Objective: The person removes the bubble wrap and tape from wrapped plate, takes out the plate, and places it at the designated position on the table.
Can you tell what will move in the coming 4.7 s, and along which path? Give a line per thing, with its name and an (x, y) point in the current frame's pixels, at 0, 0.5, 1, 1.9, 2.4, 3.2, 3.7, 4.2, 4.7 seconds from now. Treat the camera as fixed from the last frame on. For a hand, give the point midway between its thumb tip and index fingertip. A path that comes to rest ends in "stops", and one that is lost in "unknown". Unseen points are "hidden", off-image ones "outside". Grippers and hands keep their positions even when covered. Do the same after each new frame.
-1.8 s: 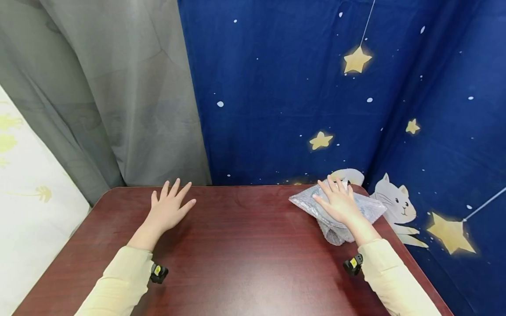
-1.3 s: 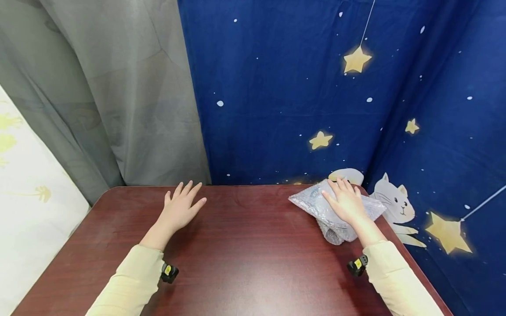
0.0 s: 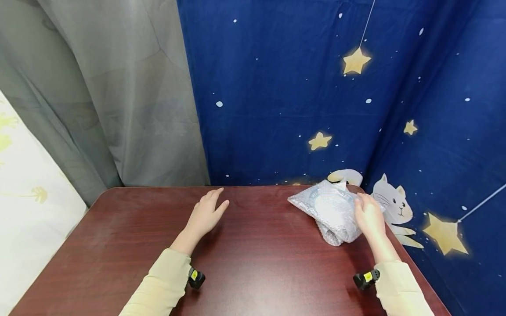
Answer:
left hand: (220, 195) (230, 196) (241, 198) (263, 202) (272, 205) (283, 207) (289, 209) (296, 208) (300, 208)
right hand: (355, 196) (367, 202) (375, 207) (376, 217) (371, 217) (364, 216) (362, 216) (357, 217) (357, 217)

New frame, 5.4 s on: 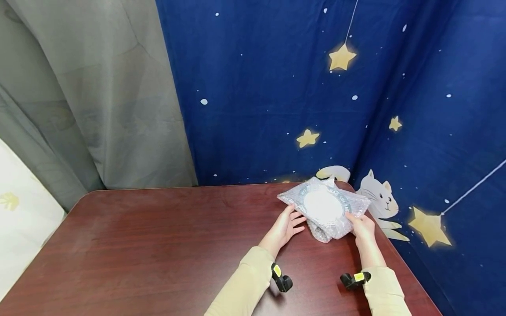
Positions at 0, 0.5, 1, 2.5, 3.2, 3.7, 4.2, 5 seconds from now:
white plate with green lettered rim: (323, 205) (322, 205) (321, 203) (311, 201) (298, 204) (286, 208) (274, 210) (253, 217)
clear bubble wrap sheet: (324, 206) (323, 206) (321, 205) (311, 204) (298, 206) (286, 210) (274, 213) (253, 219)
right hand: (344, 215) (344, 216) (345, 213) (335, 210) (321, 214) (311, 218) (299, 220) (277, 222)

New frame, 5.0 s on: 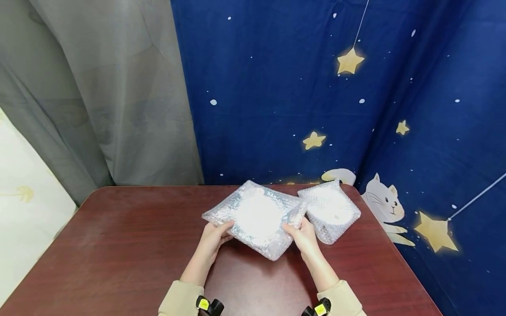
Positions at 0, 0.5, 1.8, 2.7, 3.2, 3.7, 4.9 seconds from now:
white plate with green lettered rim: (259, 217) (250, 220) (249, 222) stops
clear bubble wrap sheet: (258, 219) (250, 223) stops
left hand: (227, 222) (220, 225) stops
right hand: (281, 222) (273, 226) (269, 228) (278, 221) (274, 221) (263, 223) (241, 234)

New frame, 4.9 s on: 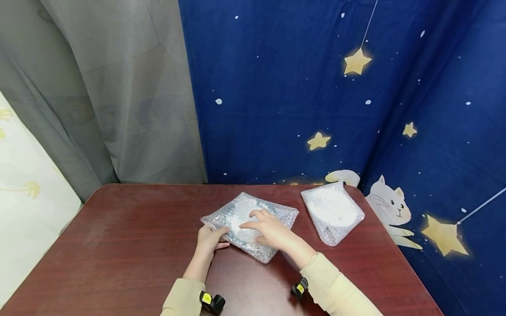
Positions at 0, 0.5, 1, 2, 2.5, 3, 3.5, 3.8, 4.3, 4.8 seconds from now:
left hand: (221, 227) (220, 228) (221, 228) (221, 227) (220, 227) (220, 227) (220, 227) (220, 227) (221, 228) (212, 222)
right hand: (244, 233) (242, 237) (242, 238) (245, 238) (247, 236) (255, 235) (254, 229) (257, 226) (261, 225) (264, 226)

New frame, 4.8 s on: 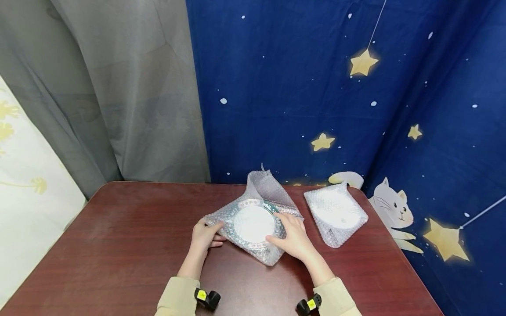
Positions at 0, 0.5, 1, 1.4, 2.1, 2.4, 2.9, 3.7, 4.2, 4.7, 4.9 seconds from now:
clear bubble wrap sheet: (256, 221) (258, 220) (259, 220) (258, 219) (258, 222) (258, 221) (256, 222) (253, 231) stops
left hand: (215, 222) (208, 215) (203, 218) (197, 221) (198, 225) (199, 225) (198, 225) (200, 234) (201, 235) (205, 234) (207, 236)
right hand: (267, 226) (275, 225) (281, 228) (286, 227) (292, 242) (291, 243) (290, 248) (292, 250) (297, 252) stops

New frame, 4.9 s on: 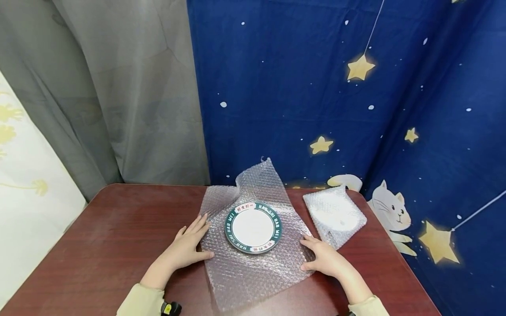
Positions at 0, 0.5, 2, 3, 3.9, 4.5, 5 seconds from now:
left hand: (207, 239) (204, 241) (211, 246) (223, 232) stops

